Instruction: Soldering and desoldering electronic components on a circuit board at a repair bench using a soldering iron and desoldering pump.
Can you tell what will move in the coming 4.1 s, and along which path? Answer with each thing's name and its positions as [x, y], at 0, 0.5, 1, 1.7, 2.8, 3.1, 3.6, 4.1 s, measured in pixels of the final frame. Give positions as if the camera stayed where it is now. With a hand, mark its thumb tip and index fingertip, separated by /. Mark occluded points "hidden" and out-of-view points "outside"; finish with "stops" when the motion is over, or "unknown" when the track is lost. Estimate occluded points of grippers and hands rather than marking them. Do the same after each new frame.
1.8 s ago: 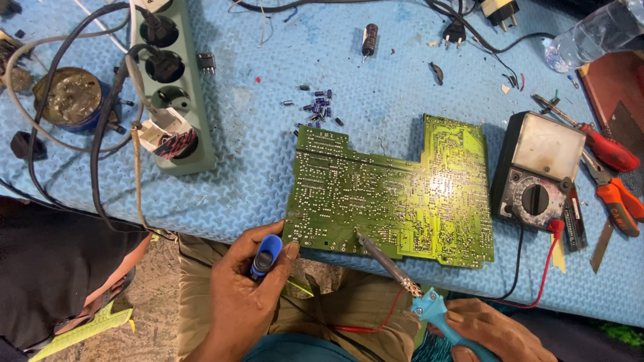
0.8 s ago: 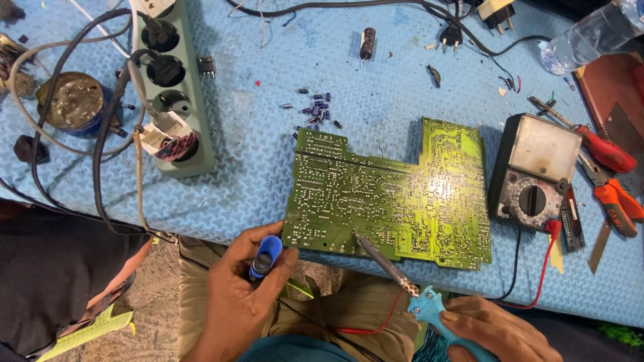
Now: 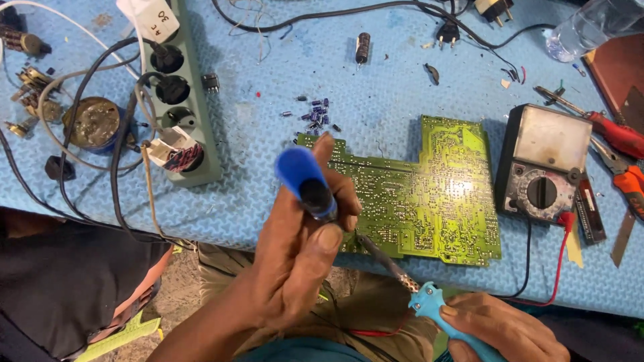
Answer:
blue desoldering pump: [314, 194] [349, 182] [358, 187] [247, 256] [291, 308] [302, 280] [334, 219] [339, 213]
left hand: [327, 236]/[324, 150] [358, 219]/[357, 142] [365, 227]/[368, 153] [262, 285]/[286, 220] [278, 298]/[325, 326] [298, 285]/[318, 272] [348, 247]/[349, 175] [354, 241]/[359, 177]
right hand: [450, 326]/[446, 309] [450, 323]/[445, 305] [448, 327]/[444, 305] [466, 354]/[451, 318] [447, 330]/[444, 306] [448, 328]/[444, 307] stops

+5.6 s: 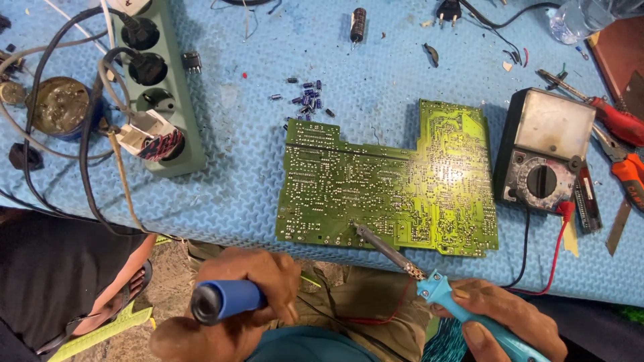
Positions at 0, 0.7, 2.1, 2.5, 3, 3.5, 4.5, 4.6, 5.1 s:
soldering iron with light blue handle: [433, 287] [436, 291] [428, 296] [425, 293] [427, 288] [428, 290] [436, 296] [433, 298] [424, 300]
blue desoldering pump: [236, 299] [315, 215] [188, 282] [197, 290] [222, 304] [308, 206] [254, 230] [238, 251] [222, 291]
left hand: [172, 331]/[289, 318] [340, 259]/[338, 195] [228, 312]/[198, 243] [224, 320]/[241, 251] [191, 312]/[274, 313] [334, 243]/[338, 174] [300, 249]/[284, 185] [283, 275]/[277, 211] [243, 318]/[263, 260]
right hand: [469, 326]/[459, 291] [470, 324]/[458, 301] [459, 337]/[452, 309] [458, 331]/[448, 305] [463, 323]/[450, 292] [463, 326]/[452, 293] [468, 333]/[457, 307] [465, 333]/[455, 310] [452, 340]/[449, 310]

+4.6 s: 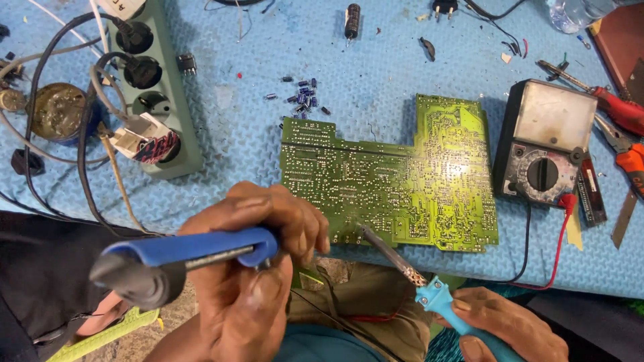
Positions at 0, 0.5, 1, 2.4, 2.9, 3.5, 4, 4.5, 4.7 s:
soldering iron with light blue handle: [433, 295] [423, 297] [423, 295] [424, 295] [424, 295] [445, 304] [427, 300] [422, 302] [428, 299]
blue desoldering pump: [221, 251] [213, 291] [220, 281] [293, 240] [318, 205] [254, 221] [210, 290] [242, 277] [238, 274]
left hand: [268, 274]/[260, 211] [233, 318]/[255, 259] [238, 300]/[260, 249] [318, 277]/[326, 201] [337, 242]/[342, 168] [298, 243]/[294, 181] [255, 312]/[254, 248] [229, 309]/[293, 263] [220, 304]/[293, 266]
right hand: [465, 330]/[454, 306] [451, 336]/[448, 307] [454, 333]/[446, 306] [454, 330]/[448, 305] [453, 332]/[445, 304] [472, 347]/[464, 310] [456, 337]/[450, 310] [450, 335]/[444, 311] [457, 337]/[451, 309]

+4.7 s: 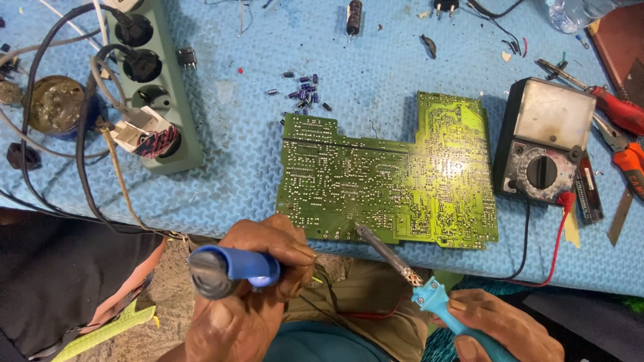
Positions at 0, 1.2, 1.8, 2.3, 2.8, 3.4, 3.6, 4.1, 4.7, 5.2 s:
soldering iron with light blue handle: [429, 295] [425, 296] [427, 293] [424, 294] [425, 295] [437, 300] [432, 296] [443, 292] [434, 288] [437, 291]
blue desoldering pump: [243, 267] [264, 257] [277, 272] [312, 228] [343, 207] [250, 221] [229, 277] [286, 310] [309, 300] [301, 238]
left hand: [226, 296]/[297, 260] [217, 269]/[311, 271] [237, 290]/[324, 296] [336, 262]/[349, 214] [363, 243]/[372, 175] [306, 249]/[302, 177] [285, 295]/[267, 226] [282, 334]/[330, 320] [300, 297]/[336, 319] [321, 274]/[334, 230]
right hand: [458, 332]/[451, 305] [451, 329]/[446, 307] [456, 329]/[449, 303] [453, 334]/[448, 304] [453, 333]/[448, 306] [466, 337]/[460, 312] [460, 332]/[453, 308] [471, 330]/[460, 302] [464, 324]/[460, 300] [462, 327]/[457, 301]

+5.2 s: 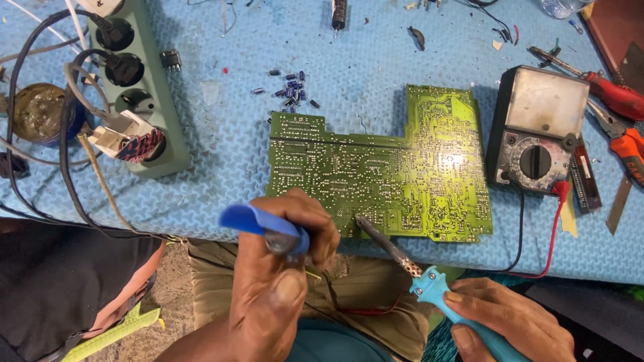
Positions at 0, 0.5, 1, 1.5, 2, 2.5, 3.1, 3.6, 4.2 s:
soldering iron with light blue handle: [429, 285] [431, 285] [431, 286] [427, 286] [434, 284] [430, 284] [427, 284] [445, 297] [428, 283]
blue desoldering pump: [278, 235] [282, 185] [283, 190] [286, 186] [287, 184] [293, 184] [302, 187] [298, 217] [234, 302]
left hand: [297, 271]/[313, 227] [310, 216]/[303, 148] [313, 220]/[302, 151] [317, 215]/[305, 145] [315, 216]/[306, 146] [320, 214]/[311, 143] [329, 216]/[320, 148] [338, 232]/[356, 182] [253, 340]/[291, 282]
right hand: [454, 320]/[449, 294] [463, 316]/[454, 293] [461, 323]/[455, 300] [453, 321]/[448, 296] [462, 319]/[456, 297] [458, 318]/[451, 293] [456, 318]/[450, 293] [473, 338]/[463, 308] [456, 314]/[451, 291]

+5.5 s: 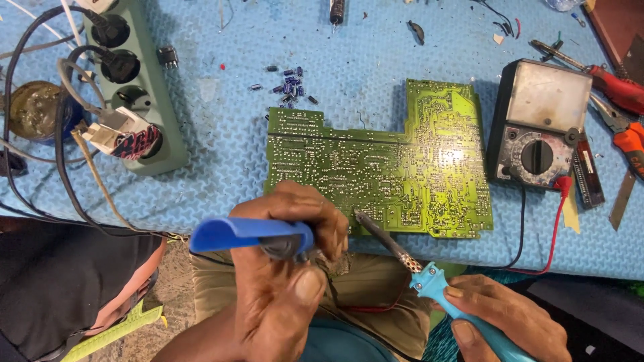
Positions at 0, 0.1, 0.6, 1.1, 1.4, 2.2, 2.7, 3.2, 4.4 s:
soldering iron with light blue handle: [429, 281] [427, 280] [426, 277] [448, 287] [439, 290] [426, 292] [430, 288] [429, 291] [440, 280]
blue desoldering pump: [274, 239] [287, 220] [317, 176] [345, 214] [199, 246] [198, 301] [206, 292] [214, 283] [231, 277]
left hand: [312, 275]/[308, 214] [321, 250]/[318, 183] [341, 212]/[337, 136] [362, 234]/[375, 178] [263, 260]/[230, 197] [241, 308]/[229, 260] [245, 298]/[228, 250] [257, 299]/[245, 243] [266, 298]/[261, 242]
right hand: [457, 314]/[452, 290] [456, 313]/[451, 289] [454, 309]/[449, 287] [476, 321]/[466, 292] [467, 324]/[457, 303] [453, 330]/[448, 304] [460, 330]/[453, 298] [466, 327]/[457, 294] [472, 310]/[459, 285]

